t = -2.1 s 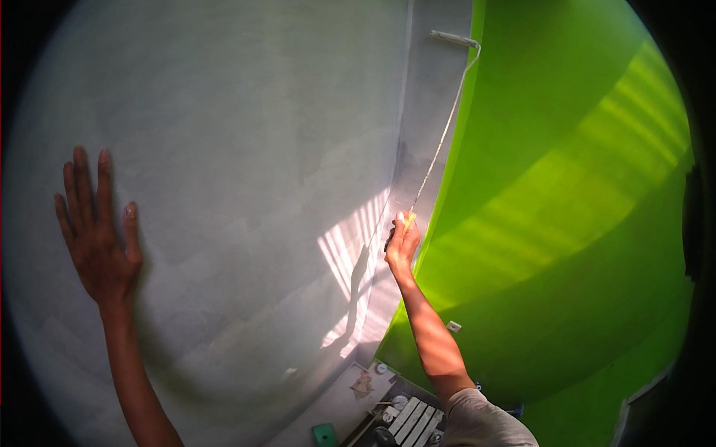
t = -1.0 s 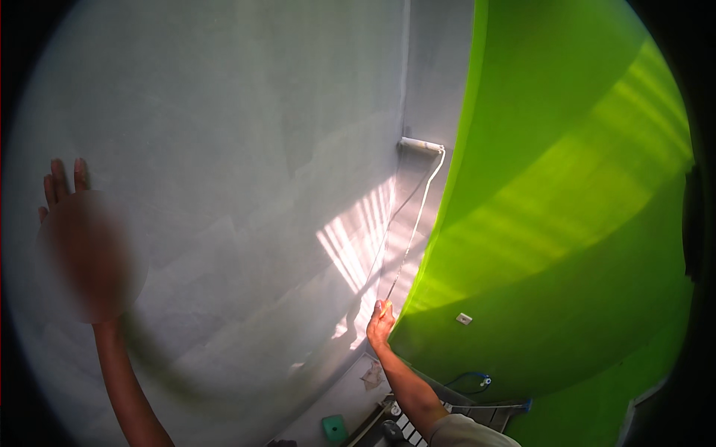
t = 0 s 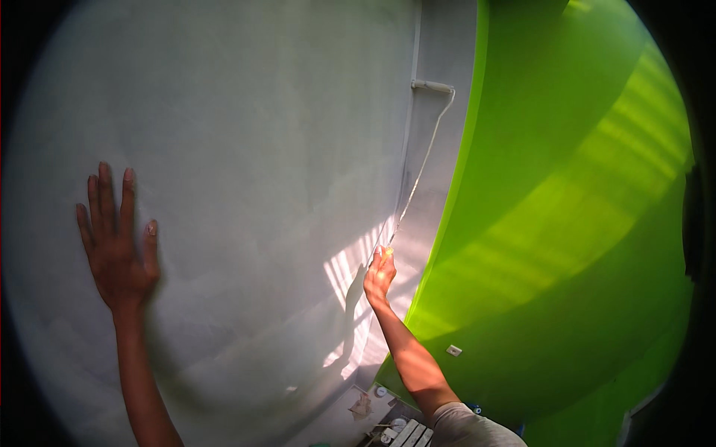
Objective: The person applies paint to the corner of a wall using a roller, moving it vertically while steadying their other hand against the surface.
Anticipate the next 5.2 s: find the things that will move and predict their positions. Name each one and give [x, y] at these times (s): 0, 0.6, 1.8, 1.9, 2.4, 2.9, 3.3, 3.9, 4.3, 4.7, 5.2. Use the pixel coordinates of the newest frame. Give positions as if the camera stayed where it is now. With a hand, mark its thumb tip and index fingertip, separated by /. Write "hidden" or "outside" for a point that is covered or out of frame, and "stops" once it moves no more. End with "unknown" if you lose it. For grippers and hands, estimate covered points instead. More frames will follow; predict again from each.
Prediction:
long paint roller with orange handle: [424, 163] [435, 83] outside outside outside outside [473, 18] [464, 30] outside outside [466, 37]
left hand: [138, 219]/[128, 170] [143, 223]/[133, 170] [146, 235]/[131, 177] unknown
right hand: [377, 250]/[381, 247] [397, 161]/[395, 171] [407, 15]/[408, 25] [417, 5]/[418, 16] [432, 1]/[430, 19] [449, 16]/[446, 33] [447, 63]/[442, 83] [437, 89]/[433, 101] [433, 7]/[431, 22] [435, 28]/[433, 46] [440, 90]/[434, 110]

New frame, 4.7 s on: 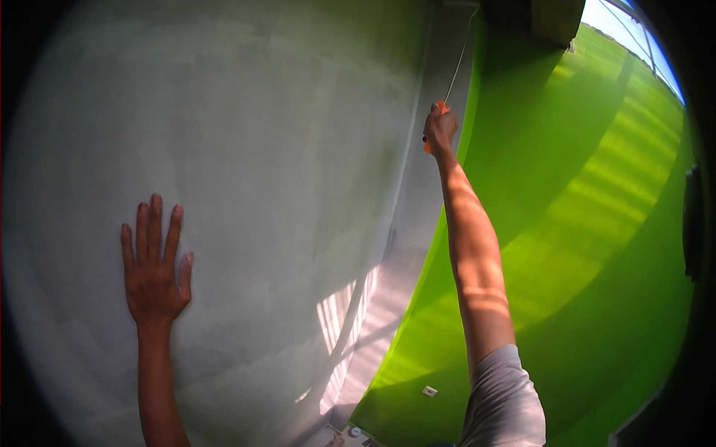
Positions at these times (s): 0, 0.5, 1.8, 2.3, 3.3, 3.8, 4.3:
long paint roller with orange handle: [456, 69] [457, 115] [419, 247] [408, 293] [407, 382] [353, 397] outside
left hand: [172, 255]/[174, 207] [174, 252]/[177, 206] [170, 243]/[172, 203] [175, 242]/[179, 204] [174, 248]/[172, 202] [213, 431]/[198, 414] outside
right hand: [431, 104]/[428, 121] [429, 162]/[422, 179] [373, 315]/[373, 315] [366, 353]/[366, 357] outside outside outside

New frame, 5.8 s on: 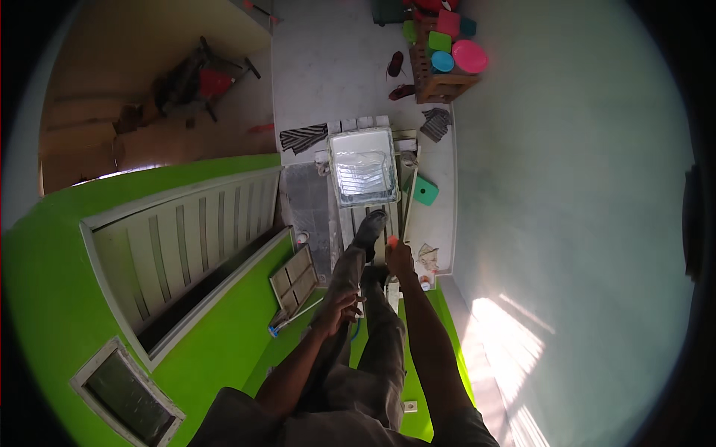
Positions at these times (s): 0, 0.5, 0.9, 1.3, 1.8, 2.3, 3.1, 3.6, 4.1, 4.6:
long paint roller with orange handle: [387, 208] [386, 205] [387, 209] [387, 218] [384, 228] [386, 230] [395, 229] [383, 219] [383, 214] [383, 210]
right hand: [383, 245]/[391, 245] [381, 244]/[389, 242] [382, 248]/[391, 245] [381, 257]/[391, 253] [380, 268]/[388, 266] [382, 268]/[388, 269] [391, 267]/[396, 264] [380, 256]/[385, 257] stops

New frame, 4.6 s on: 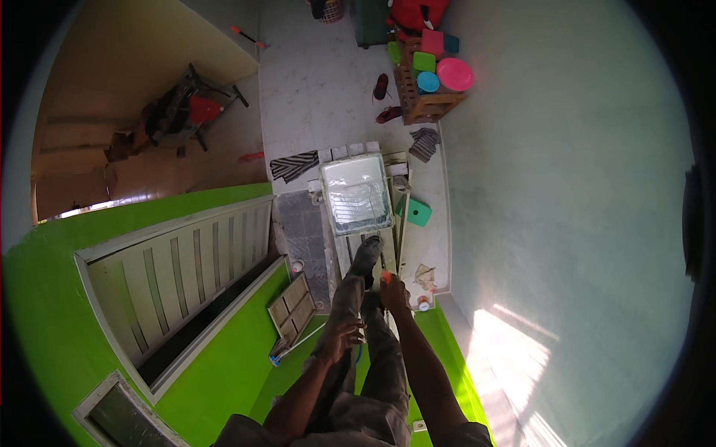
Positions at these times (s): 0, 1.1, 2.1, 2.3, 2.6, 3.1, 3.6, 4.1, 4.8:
long paint roller with orange handle: [380, 237] [456, 289] hidden hidden hidden hidden hidden hidden hidden
left hand: [352, 328]/[359, 322] [360, 278]/[355, 281] unknown
right hand: [379, 280]/[388, 280] [418, 397]/[435, 384] unknown

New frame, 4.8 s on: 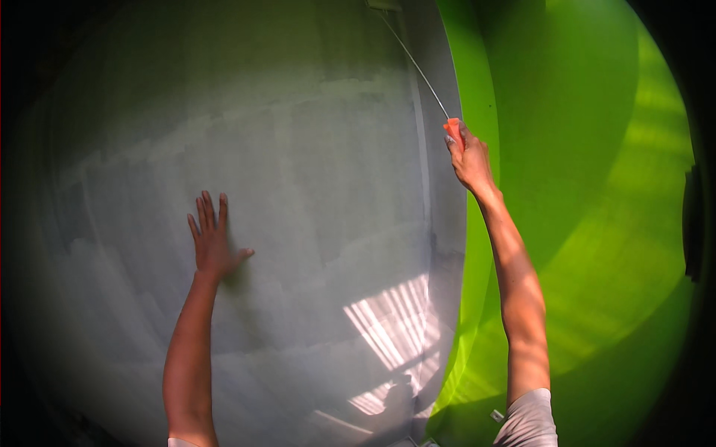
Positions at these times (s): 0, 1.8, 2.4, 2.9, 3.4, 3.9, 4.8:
long paint roller with orange handle: [418, 69] [411, 52] [419, 58] [416, 96] [413, 60] [409, 41] [414, 85]
right hand: [448, 136]/[453, 120] [438, 101]/[439, 92] [447, 106]/[448, 95] [443, 171]/[445, 157] [433, 113]/[437, 104] [426, 81]/[427, 74] [435, 153]/[439, 143]

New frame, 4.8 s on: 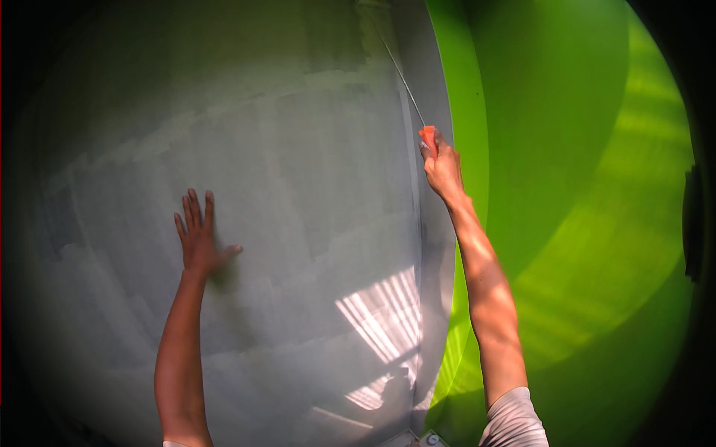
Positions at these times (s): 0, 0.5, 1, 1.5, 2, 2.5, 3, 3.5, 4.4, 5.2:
long paint roller with orange handle: [401, 76] [400, 110] [398, 136] [401, 171] [405, 117] [396, 64] [384, 31] [394, 29] [391, 70] [396, 132]
right hand: [423, 143]/[427, 133] [421, 193]/[425, 178] [412, 230]/[421, 213] [423, 262]/[434, 243] [433, 201]/[440, 183] [426, 125]/[428, 112] [407, 76]/[409, 66] [406, 63]/[409, 56] [407, 132]/[412, 121] [415, 221]/[424, 204]

